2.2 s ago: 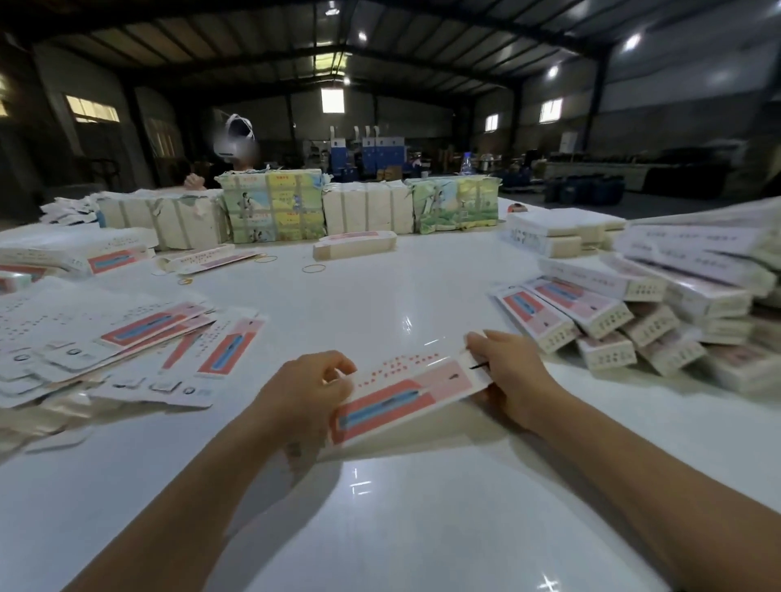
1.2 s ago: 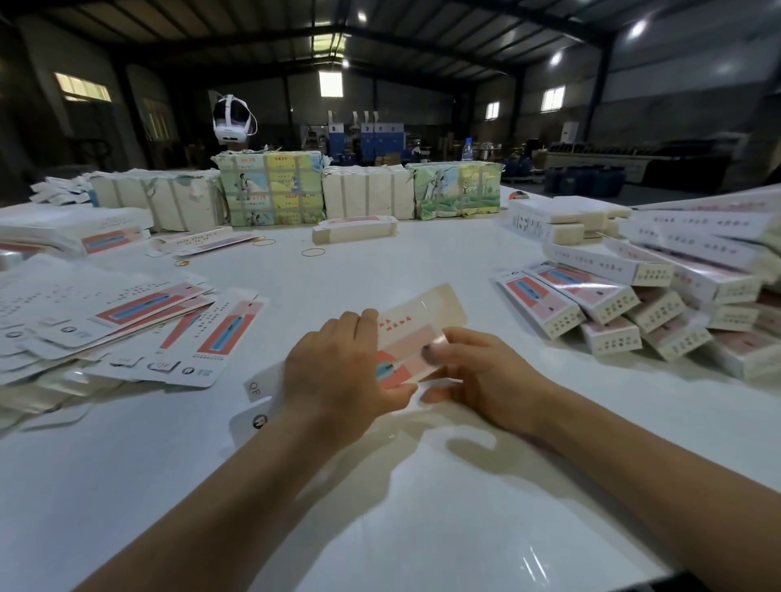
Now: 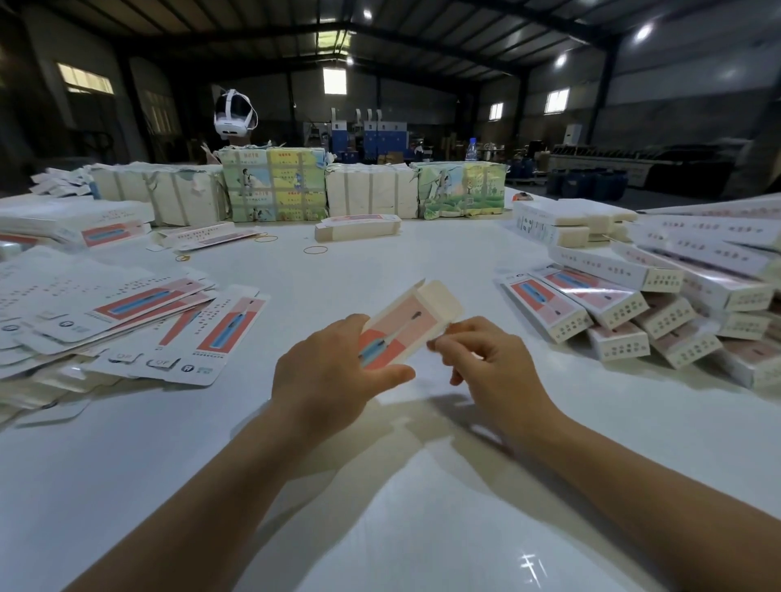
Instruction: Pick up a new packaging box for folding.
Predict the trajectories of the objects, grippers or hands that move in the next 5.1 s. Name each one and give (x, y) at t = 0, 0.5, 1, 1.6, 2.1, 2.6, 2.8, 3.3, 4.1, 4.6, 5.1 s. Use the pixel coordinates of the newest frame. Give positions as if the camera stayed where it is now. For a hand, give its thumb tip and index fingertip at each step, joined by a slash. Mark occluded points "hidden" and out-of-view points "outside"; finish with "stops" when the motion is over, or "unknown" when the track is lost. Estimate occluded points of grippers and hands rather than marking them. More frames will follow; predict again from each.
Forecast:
white and pink toothbrush box: (364, 354) (367, 364) (364, 382) (368, 374) (373, 379) (366, 379) (364, 379) (366, 379) (356, 376) (361, 387) (570, 180)
left hand: (411, 362)/(381, 323) (426, 373)/(390, 334) (420, 391)/(388, 342) (423, 387)/(390, 342) (435, 391)/(401, 345) (426, 389)/(390, 332) (430, 384)/(393, 324) (426, 393)/(391, 330) (417, 369)/(381, 308) (411, 395)/(392, 336) (381, 367)/(382, 358)
right hand: (437, 339)/(426, 343) (445, 330)/(431, 327) (443, 343)/(436, 314) (437, 333)/(467, 285) (440, 335)/(430, 334) (447, 316)/(419, 338) (445, 332)/(425, 325) (454, 330)/(433, 326) (400, 390)/(427, 298) (416, 391)/(397, 324) (586, 193)/(597, 170)

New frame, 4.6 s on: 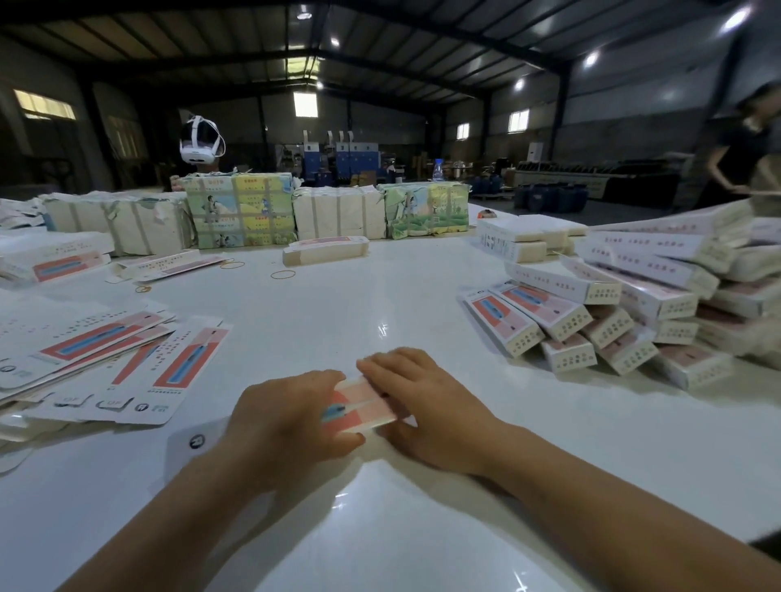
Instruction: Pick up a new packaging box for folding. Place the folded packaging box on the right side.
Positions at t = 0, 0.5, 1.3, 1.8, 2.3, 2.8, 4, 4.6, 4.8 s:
white and pink toothbrush box: (320, 415) (506, 208) (567, 267) stops
white and pink toothbrush box: (67, 348) (67, 348) (67, 348) (67, 348) (75, 344) (54, 327) (309, 387) (314, 394) (311, 396)
left hand: (370, 419)/(351, 361) (341, 392)/(344, 382) (343, 391)/(342, 378) (337, 393)/(337, 388) (126, 354)/(78, 348) (81, 329)/(79, 332) (376, 392)/(328, 318) (379, 408)/(343, 338) (374, 407)/(342, 343)
right hand: (375, 415)/(355, 349) (525, 217)/(535, 195) (431, 277)/(426, 262) (391, 385)/(378, 370) (413, 415)/(396, 397) (384, 387)/(372, 374) (383, 371)/(381, 318) (391, 395)/(375, 373) (384, 392)/(377, 375)

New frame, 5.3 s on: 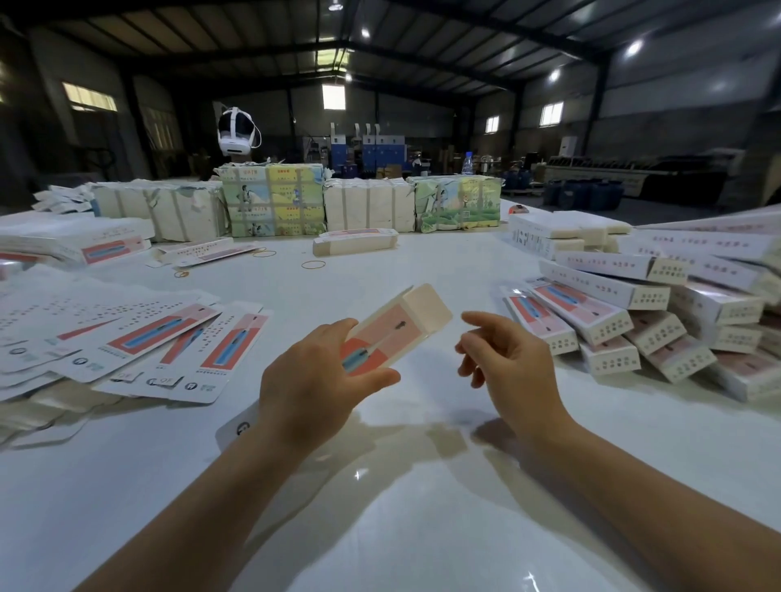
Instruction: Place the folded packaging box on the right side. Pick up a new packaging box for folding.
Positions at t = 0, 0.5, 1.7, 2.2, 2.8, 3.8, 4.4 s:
white and pink toothbrush box: (345, 363) (357, 375) (366, 377) (363, 391) (353, 388) (367, 392) (356, 394)
left hand: (399, 369)/(370, 324) (415, 380)/(387, 341) (424, 376)/(386, 326) (434, 393)/(400, 330) (427, 387)/(392, 321) (427, 413)/(390, 351) (423, 397)/(381, 355)
right hand: (465, 336)/(459, 312) (443, 348)/(427, 341) (436, 331)/(496, 285) (434, 349)/(430, 314) (444, 333)/(419, 328) (465, 341)/(432, 315) (417, 374)/(425, 312)

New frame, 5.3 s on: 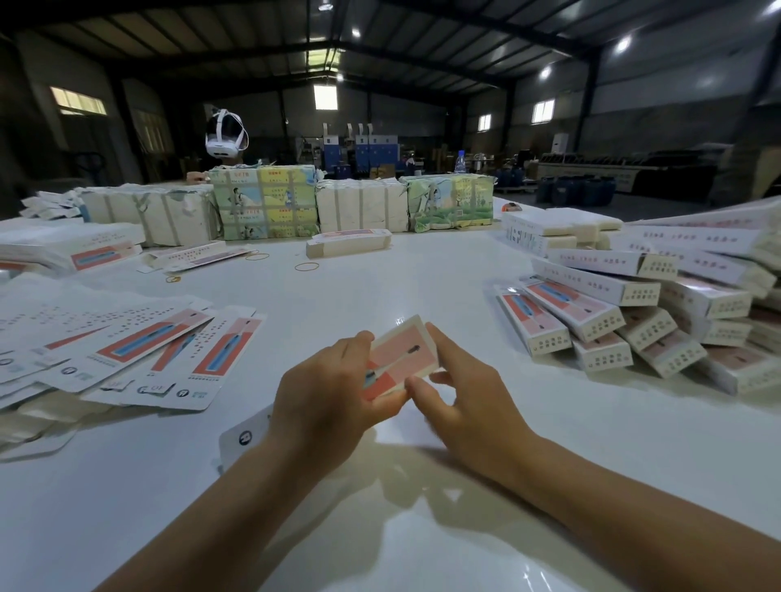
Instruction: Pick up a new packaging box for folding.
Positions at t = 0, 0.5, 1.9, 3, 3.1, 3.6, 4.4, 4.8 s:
white and pink toothbrush box: (342, 391) (357, 382) hidden hidden (642, 248) stops
white and pink toothbrush box: (124, 348) (124, 348) (124, 348) (383, 337) (405, 361) (358, 387) stops
left hand: (412, 382)/(377, 330) (387, 406)/(371, 350) (339, 352)/(347, 356) (366, 354)/(391, 303) (374, 385)/(398, 338) (413, 396)/(372, 318) (401, 410)/(371, 331) (403, 400)/(385, 345)
right hand: (406, 373)/(398, 325) (414, 400)/(396, 356) (421, 373)/(408, 365) (487, 301)/(453, 327) (472, 311)/(460, 332) (451, 328)/(459, 286) (428, 382)/(409, 353) (427, 386)/(414, 390)

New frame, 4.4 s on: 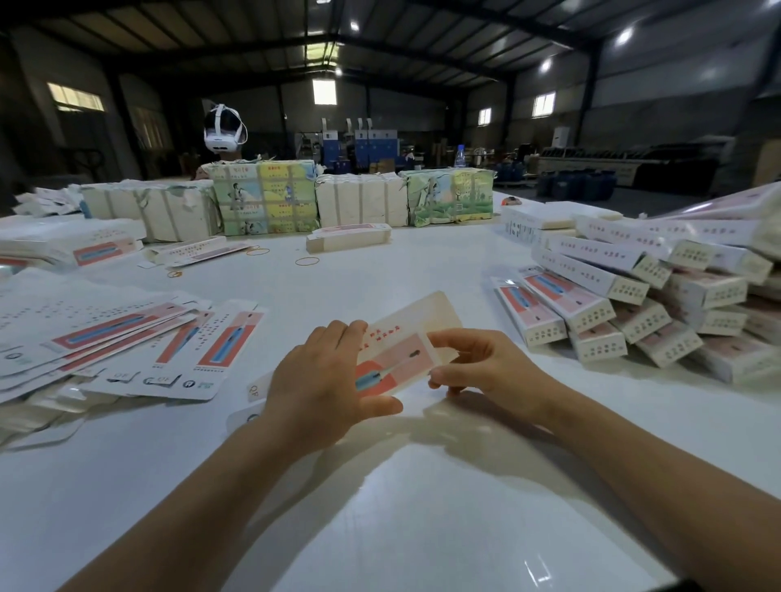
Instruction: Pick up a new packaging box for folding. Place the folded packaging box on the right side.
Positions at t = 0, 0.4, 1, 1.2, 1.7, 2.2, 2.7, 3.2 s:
left hand: (402, 399)/(371, 322) (404, 389)/(385, 336) (395, 377)/(374, 334) (404, 382)/(381, 335) (410, 396)/(384, 330) (420, 391)/(392, 332) (418, 385)/(382, 327) (417, 392)/(386, 325)
right hand: (428, 371)/(409, 343) (427, 375)/(414, 379) (434, 337)/(420, 321) (437, 340)/(422, 312) (435, 349)/(414, 334) (425, 343)/(435, 319) (432, 324)/(412, 335) (441, 336)/(425, 312)

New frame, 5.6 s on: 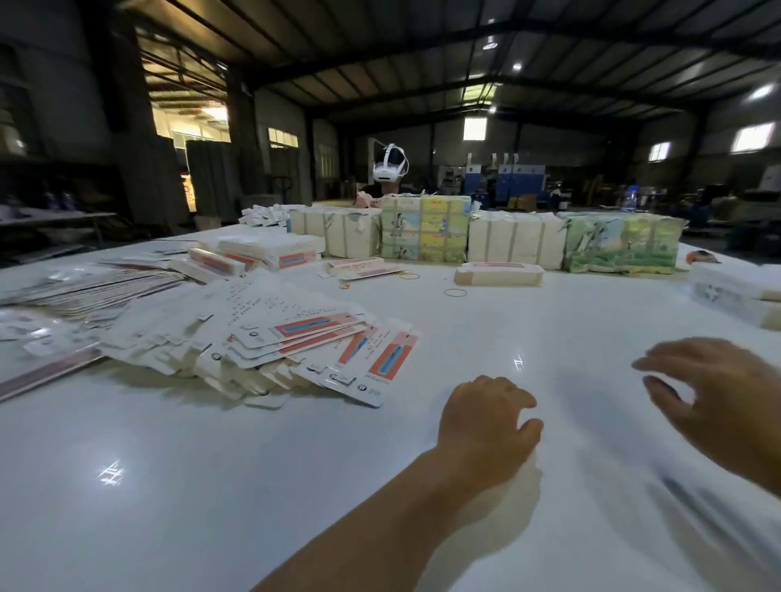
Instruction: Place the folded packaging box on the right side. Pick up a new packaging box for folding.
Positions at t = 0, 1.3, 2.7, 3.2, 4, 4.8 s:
white and pink toothbrush box: (299, 326) (425, 313) (536, 411) (528, 402) (525, 425) (560, 429)
left hand: (540, 410)/(535, 391) (412, 327)/(436, 296) (568, 449)/(532, 364) (577, 421)/(538, 366) (585, 457)/(551, 389) (640, 446)/(576, 396)
right hand: (630, 382)/(623, 375) (568, 433)/(556, 430) (587, 430)/(579, 400) (617, 393)/(636, 367) (612, 412)/(605, 363) (608, 397)/(599, 374)

